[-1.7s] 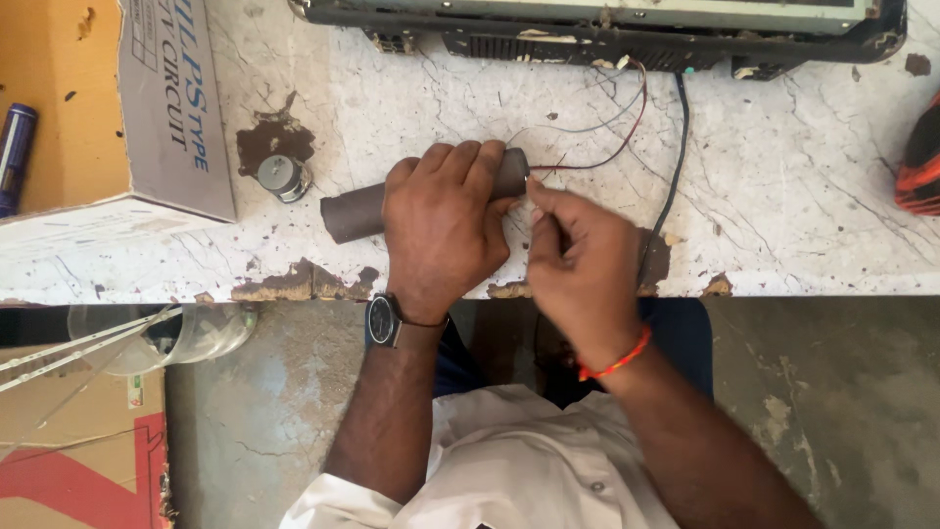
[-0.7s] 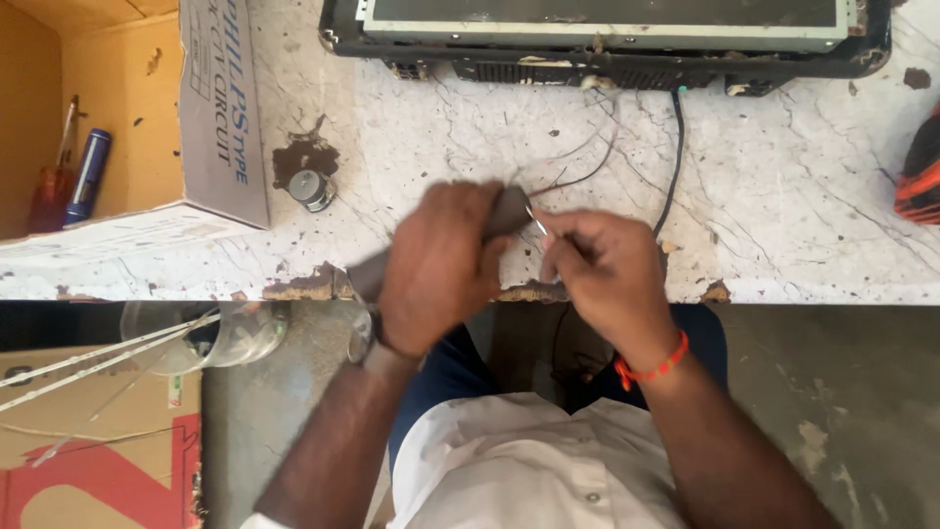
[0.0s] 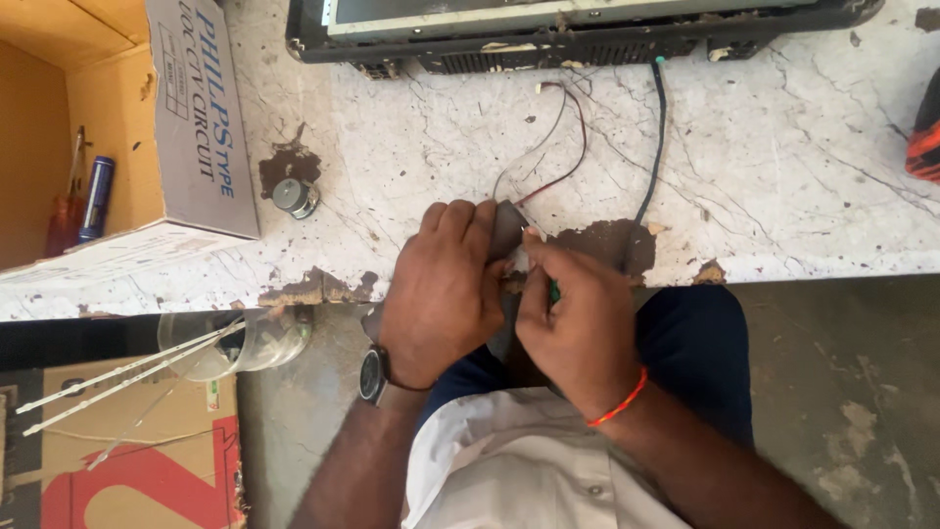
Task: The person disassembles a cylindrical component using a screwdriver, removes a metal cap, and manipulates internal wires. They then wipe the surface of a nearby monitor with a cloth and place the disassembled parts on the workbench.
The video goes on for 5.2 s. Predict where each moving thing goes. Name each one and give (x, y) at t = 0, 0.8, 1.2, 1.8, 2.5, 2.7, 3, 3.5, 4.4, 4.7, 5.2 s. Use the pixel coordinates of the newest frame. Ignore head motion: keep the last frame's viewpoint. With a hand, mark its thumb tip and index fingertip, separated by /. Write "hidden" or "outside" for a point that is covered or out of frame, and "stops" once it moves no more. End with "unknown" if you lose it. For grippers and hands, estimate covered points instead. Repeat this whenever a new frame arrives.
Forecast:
dark grey cylinder with wires: (446, 273) (441, 265) (436, 262) (434, 260) (434, 255) (434, 256) (433, 255) (431, 245) (436, 246) (432, 245) (430, 240)
green-handled screwdriver: (548, 272) (576, 271) (568, 270) (556, 275) (549, 256) (549, 256) (556, 262) (556, 262) (557, 251) (556, 253) (558, 261)
left hand: (495, 269)/(492, 199) (489, 272)/(493, 201) (482, 267)/(490, 197) (479, 274)/(488, 196) (489, 259)/(482, 190) (491, 259)/(484, 189) (501, 249)/(485, 195) (497, 251)/(487, 191) (494, 253)/(485, 184) (502, 249)/(486, 189) (493, 245)/(490, 189)
right hand: (542, 267)/(530, 238) (574, 275)/(555, 253) (562, 268)/(548, 240) (551, 272)/(541, 244) (537, 257)/(524, 226) (542, 252)/(526, 224) (551, 260)/(538, 231) (550, 260)/(539, 233) (541, 242)/(523, 219) (550, 254)/(534, 228) (553, 259)/(540, 230)

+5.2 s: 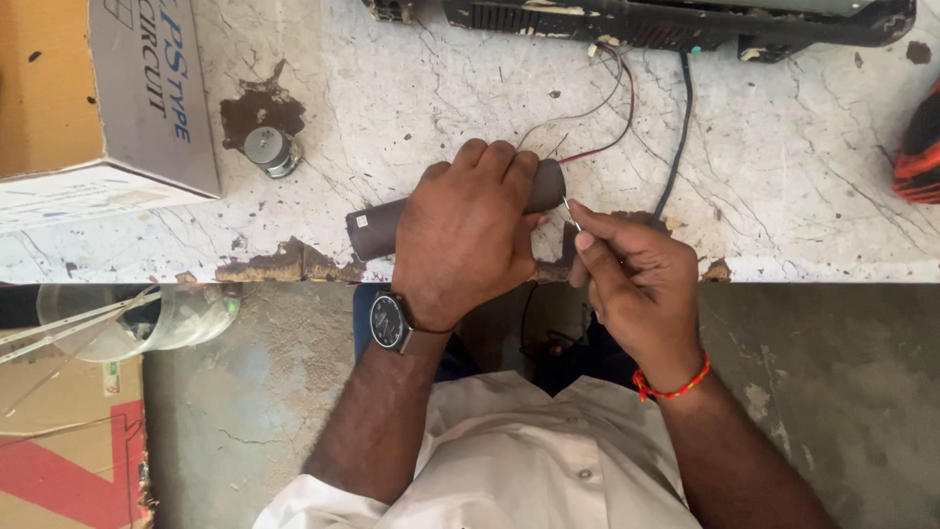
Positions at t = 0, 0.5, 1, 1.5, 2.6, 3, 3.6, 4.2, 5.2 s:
dark grey cylinder with wires: (455, 210) (457, 208) (453, 205) (454, 209) (443, 203) stops
green-handled screwdriver: (589, 244) (589, 242) (604, 217) (583, 234) (568, 228) (580, 211) (582, 213) (578, 225) (572, 238)
left hand: (525, 221)/(530, 160) (521, 221)/(527, 154) (521, 216)/(528, 157) (523, 215)/(526, 157) (519, 210)/(513, 157) (516, 208)/(509, 153) stops
right hand: (584, 241)/(572, 210) (584, 239)/(573, 209) (607, 218)/(579, 200) (578, 225)/(557, 207) (558, 218)/(549, 193) (561, 208)/(542, 186) (574, 216)/(552, 195) (567, 220)/(554, 185) (569, 228)/(551, 198)

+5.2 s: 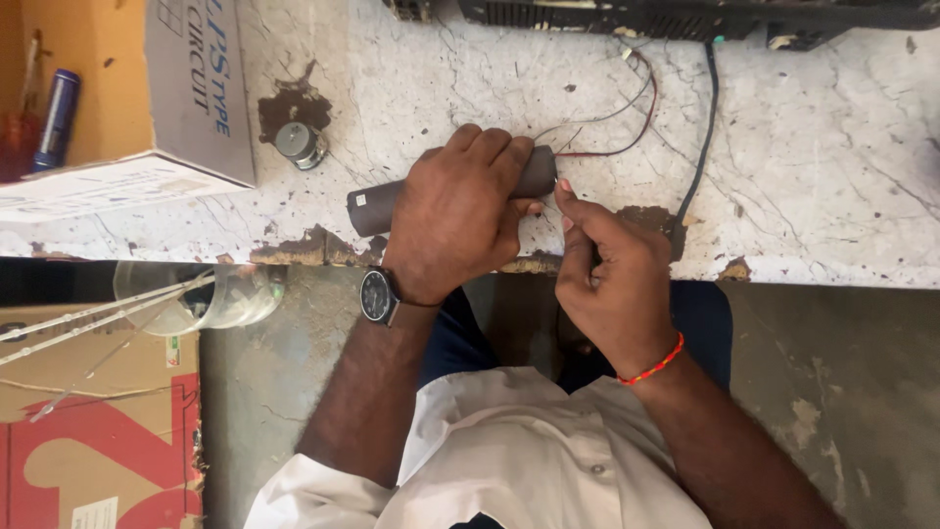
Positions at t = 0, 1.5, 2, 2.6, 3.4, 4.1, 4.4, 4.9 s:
green-handled screwdriver: (579, 231) (585, 236) (583, 233) (575, 231) (570, 224) (567, 206) (584, 198) (568, 209)
right hand: (576, 221)/(558, 189) (577, 236)/(566, 198) (574, 236)/(563, 201) (573, 229)/(562, 195) (562, 211)/(551, 187) (557, 203)/(558, 186) (580, 199)/(566, 189) (562, 199)/(553, 186)

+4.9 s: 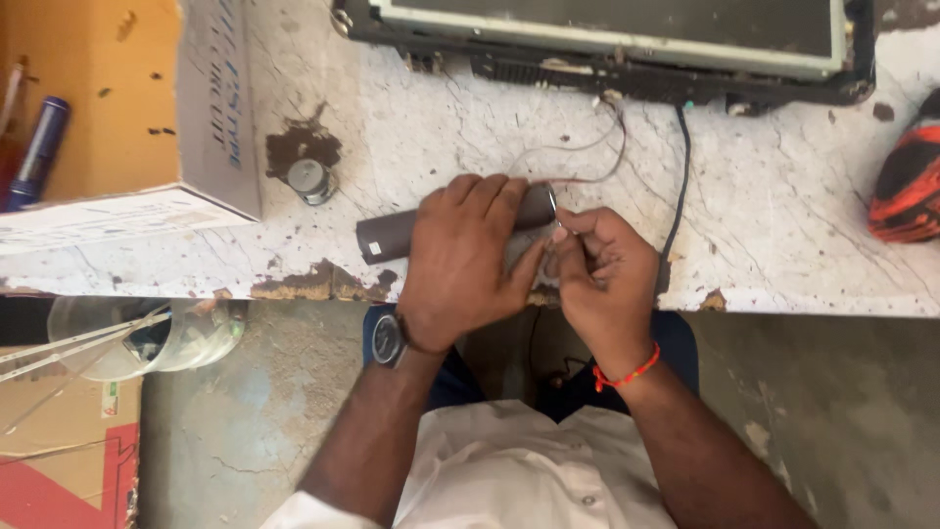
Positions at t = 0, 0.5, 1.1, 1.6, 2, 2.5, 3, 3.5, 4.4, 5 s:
green-handled screwdriver: (567, 240) (574, 257) (580, 260) (582, 263) (579, 257) (576, 250) (577, 235) (581, 223) (578, 251) (575, 253)
left hand: (537, 236)/(520, 178) (518, 240)/(513, 196) (538, 247)/(521, 202) (537, 249)/(523, 200) (534, 244)/(529, 195) (534, 240)/(529, 184) (536, 231)/(524, 176) (519, 180)/(517, 195) (511, 181)/(509, 179) (532, 229)/(525, 185)
right hand: (561, 231)/(553, 219) (572, 256)/(563, 240) (574, 262)/(570, 244) (575, 262)/(572, 245) (570, 258)/(562, 244) (564, 245)/(556, 234) (566, 222)/(557, 213) (568, 226)/(550, 214) (570, 248)/(562, 224) (568, 248)/(561, 228)

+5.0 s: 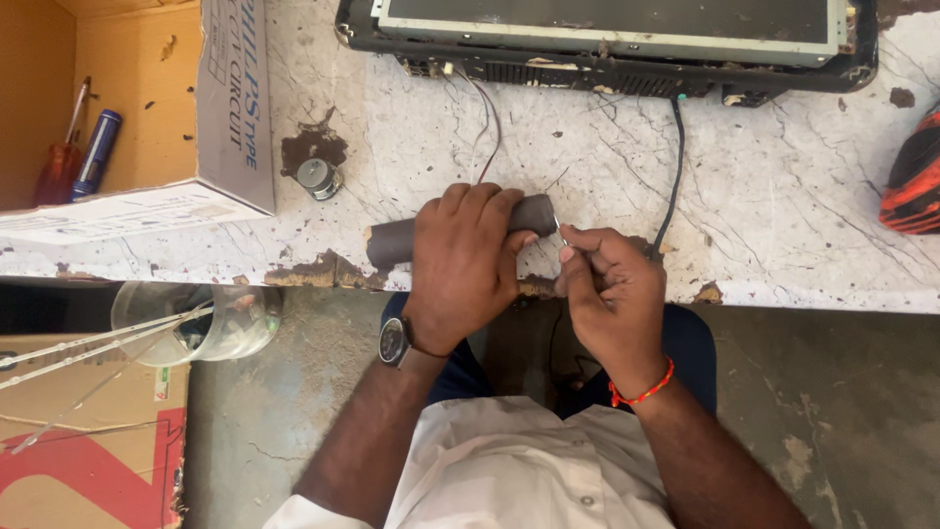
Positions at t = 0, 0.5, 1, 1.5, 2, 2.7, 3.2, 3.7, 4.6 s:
dark grey cylinder with wires: (461, 231) (468, 217) (469, 218) (470, 220) (465, 222) (462, 218) (468, 224) (474, 217) (473, 214)
green-handled screwdriver: (573, 256) (578, 254) (578, 253) (578, 246) (573, 241) (604, 224) (603, 244) (591, 261) (585, 254)
left hand: (527, 233)/(519, 191) (534, 231)/(523, 168) (533, 235)/(526, 183) (537, 231)/(527, 179) (536, 230)/(524, 180) (528, 235)/(522, 188) (531, 244)/(534, 195) (531, 232)/(537, 169) (550, 232)/(535, 178)
right hand: (566, 251)/(558, 232) (572, 251)/(565, 235) (570, 249)/(564, 234) (571, 243)/(561, 229) (567, 230)/(557, 216) (589, 224)/(569, 214) (590, 239)/(577, 228) (583, 255)/(575, 236) (578, 249)/(572, 231)

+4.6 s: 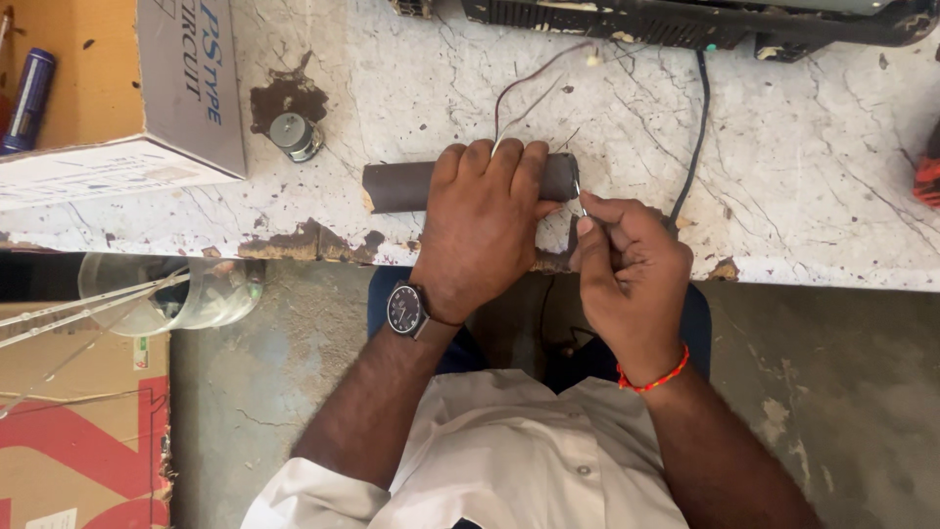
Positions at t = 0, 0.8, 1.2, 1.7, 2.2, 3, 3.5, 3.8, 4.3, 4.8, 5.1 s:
dark grey cylinder with wires: (470, 182) (474, 183) (471, 184) (472, 179) (478, 179) (469, 168) (467, 162) stops
green-handled screwdriver: (592, 229) (615, 198) (768, 145) (785, 137) stops
round metal cap: (574, 176) (579, 175) (577, 182) (577, 204) (573, 223) (570, 213) (581, 211) (581, 212) (587, 205) stops
left hand: (554, 204)/(541, 142) (555, 207)/(546, 145) (552, 218)/(546, 146) (543, 223)/(554, 154) (538, 229)/(551, 184) (530, 200)/(532, 170) (526, 197)/(533, 167) (524, 194)/(527, 170) (522, 193)/(530, 163) stops
right hand: (584, 223)/(578, 203) (610, 192)/(602, 170) (755, 140)/(744, 118) (570, 248)/(573, 177) (573, 246)/(581, 196) (562, 231)/(592, 198) (593, 238)/(588, 184) (578, 235)/(581, 187) (583, 219)/(581, 178) (590, 209)/(583, 174) (551, 232)/(581, 180)

